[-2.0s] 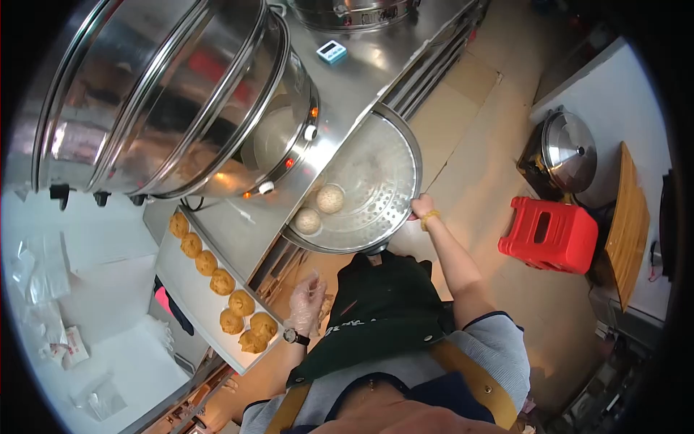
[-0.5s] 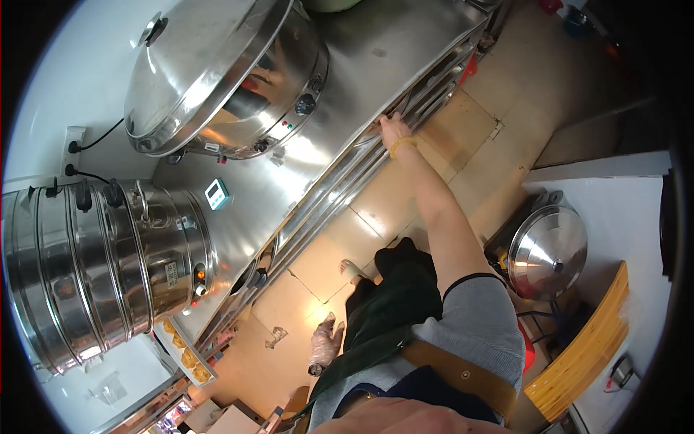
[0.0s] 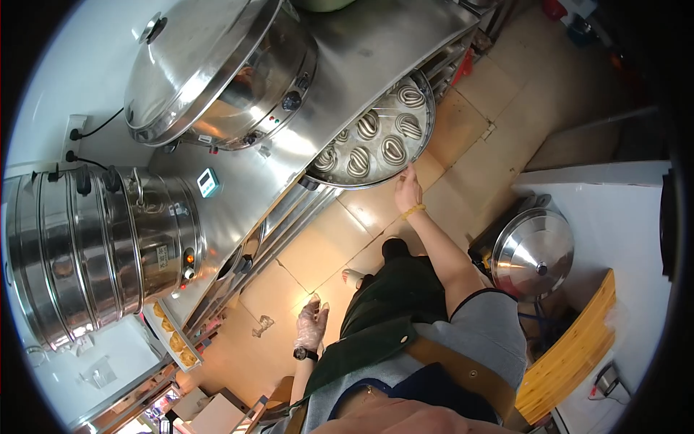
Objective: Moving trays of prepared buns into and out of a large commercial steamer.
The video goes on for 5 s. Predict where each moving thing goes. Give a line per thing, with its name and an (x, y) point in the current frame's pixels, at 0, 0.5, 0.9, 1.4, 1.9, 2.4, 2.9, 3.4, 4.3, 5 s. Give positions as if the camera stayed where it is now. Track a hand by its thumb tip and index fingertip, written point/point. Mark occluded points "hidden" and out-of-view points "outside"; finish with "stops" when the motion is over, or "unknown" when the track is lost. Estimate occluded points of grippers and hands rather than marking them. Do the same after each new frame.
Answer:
steamer tray of swirl and pink buns: (371, 130) (375, 136) (386, 169) (388, 180) (394, 171) (381, 171) (382, 171) (383, 174) (382, 175) (385, 180)
left hand: (327, 310)/(319, 303) (329, 324)/(322, 319) (340, 322)/(330, 317) (335, 311)/(328, 306) (332, 319)/(326, 315) (330, 318)/(323, 315) (332, 317)/(324, 314) (332, 315)/(323, 311) (332, 316)/(324, 312) (336, 327)/(329, 325)
right hand: (398, 178)/(403, 168) (400, 178)/(400, 173) (431, 223)/(428, 217) (439, 238)/(436, 233) (441, 229)/(436, 224) (434, 226)/(430, 223) (435, 225)/(431, 221) (435, 227)/(432, 223) (434, 228)/(430, 225) (427, 220)/(424, 218)

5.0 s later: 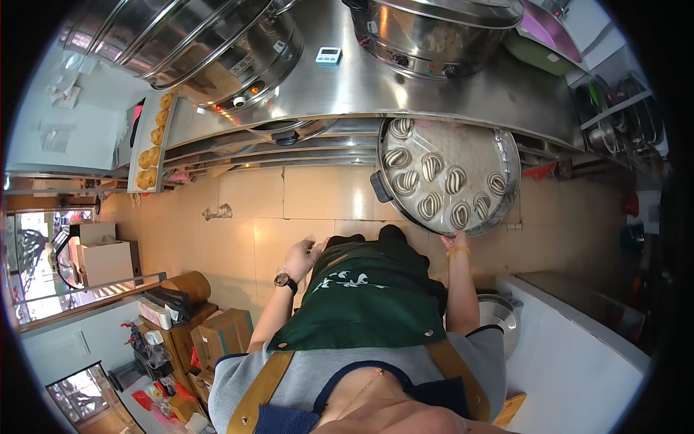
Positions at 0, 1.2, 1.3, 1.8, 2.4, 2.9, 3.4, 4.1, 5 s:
steamer tray of swirl and pink buns: (448, 174) (454, 115) stops
steamer tray of square and round white buns: hidden hidden hidden hidden (236, 152) (237, 150) (235, 159) (233, 180) (230, 161)
left hand: (322, 247)/(313, 242) (301, 265)/(294, 265) (300, 261)/(295, 263) (251, 286)/(249, 286) (234, 296)/(237, 300) (206, 293)/(209, 294) (175, 282)/(177, 285) (175, 274)/(178, 278) (179, 278)/(180, 283)
right hand: (454, 229)/(451, 227) (459, 138)/(457, 140) (447, 151)/(442, 150) (316, 201)/(320, 204) (242, 167)/(244, 147) (247, 161)/(249, 155) (245, 177)/(257, 179) (253, 222)/(258, 224) (237, 188)/(242, 189)

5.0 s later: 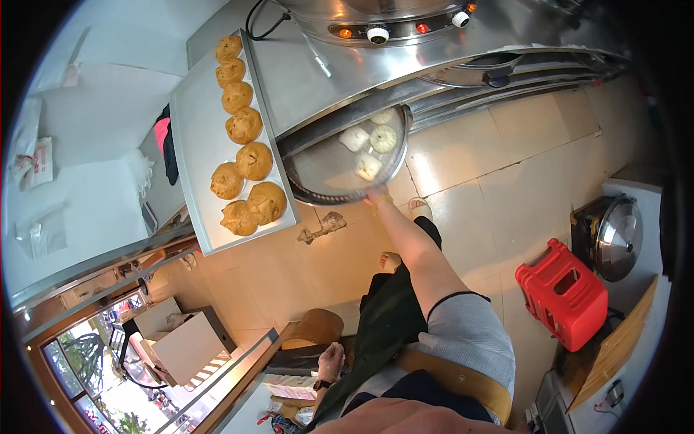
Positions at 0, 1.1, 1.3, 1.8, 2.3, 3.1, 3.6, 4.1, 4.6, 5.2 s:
steamer tray of square and round white buns: (345, 154) (322, 140) (322, 140) (322, 140) (322, 140) (322, 140) (322, 140) hidden hidden hidden
steamer tray of pleated buns: hidden hidden hidden hidden hidden (525, 99) (515, 87) (506, 77) (492, 79) (489, 78)
left hand: (341, 346)/(344, 352) (320, 325)/(315, 325) (322, 320)/(318, 315) (308, 303)/(304, 299) (329, 331)/(323, 331) (388, 345)/(385, 346) (395, 318)/(389, 318) (413, 265)/(411, 269) (422, 291)/(421, 295) (424, 292)/(422, 294)
right hand: (364, 188)/(369, 187) (456, 272)/(457, 269) (451, 266)/(455, 260) (454, 261)/(458, 251) (457, 267)/(457, 257) (519, 330)/(517, 330) (522, 216)/(530, 200) (489, 90)/(489, 80) (480, 95)/(479, 94) (472, 89)/(475, 82)

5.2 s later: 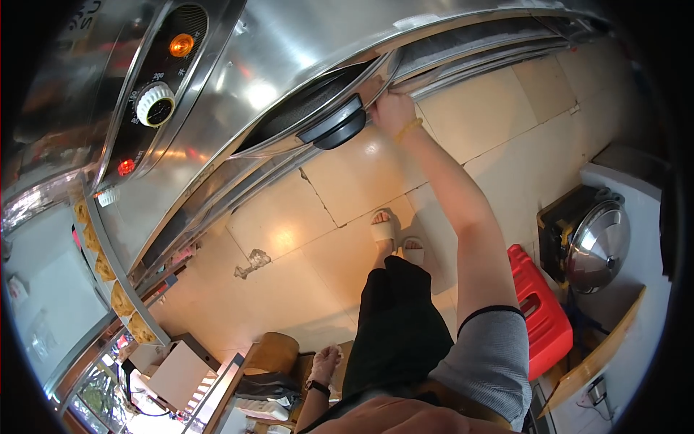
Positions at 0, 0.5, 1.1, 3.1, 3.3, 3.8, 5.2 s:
steamer tray of speckled buns: (314, 109) (314, 109) (314, 109) (258, 231) stops
steamer tray of pleated buns: (374, 98) (405, 116) (400, 109) (421, 92) stops
left hand: (335, 349)/(337, 348) (337, 354)/(339, 352) (353, 366)/(354, 365) (233, 309)/(223, 291) (241, 301)/(234, 283) (244, 306)/(237, 278) (144, 343)/(133, 337)
right hand: (371, 102)/(377, 89) (394, 183)/(398, 174) (361, 166)/(365, 142) (340, 292)/(366, 272) (336, 297)/(366, 277) (341, 304)/(371, 283) (343, 294)/(354, 281)

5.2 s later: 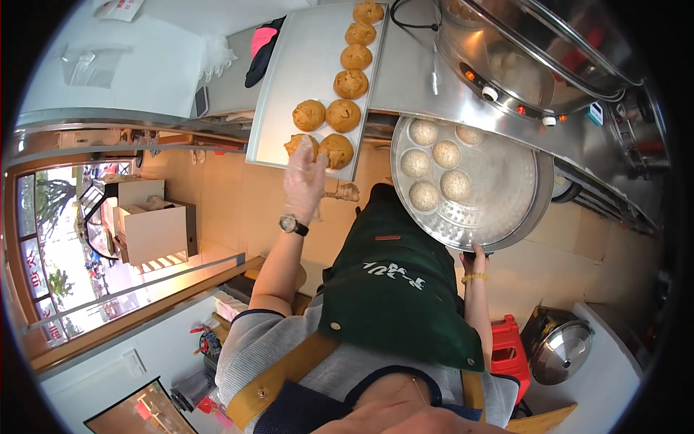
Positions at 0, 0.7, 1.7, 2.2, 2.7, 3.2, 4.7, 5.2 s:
steamer tray of speckled buns: (472, 179) (472, 185) (477, 183) (477, 183) (478, 182) (477, 181) (478, 190) (479, 191)
left hand: (327, 162)/(314, 148) (322, 89)/(306, 77) (320, 125)/(306, 103) (322, 124)/(306, 105) (320, 125)/(304, 105) (320, 126)/(305, 106) (318, 119)/(307, 98) (318, 130)/(309, 106)

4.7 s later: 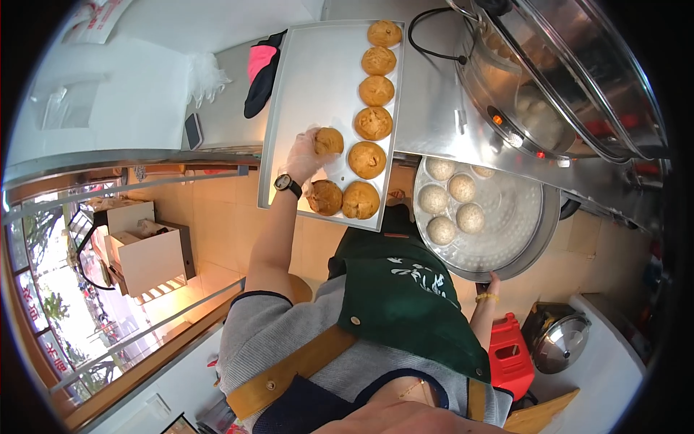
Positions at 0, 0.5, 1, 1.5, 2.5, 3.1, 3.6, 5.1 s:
brown bun: (327, 142) (332, 155) (332, 153) (344, 45) (350, 31) stops
brown bun: (324, 197) (324, 197) (324, 197) (324, 197) (328, 196) (330, 87) (343, 61) (342, 62)
brown bun: (360, 201) (360, 201) (360, 201) (360, 201) (360, 201) (360, 201) (360, 201) (342, 90)
left hand: (335, 156)/(320, 131) (337, 171)/(324, 142) (337, 169)/(323, 140) (356, 56)/(336, 43) (331, 214)/(325, 172) (340, 94)/(316, 78) (353, 77)/(323, 65) (355, 89)/(325, 84)

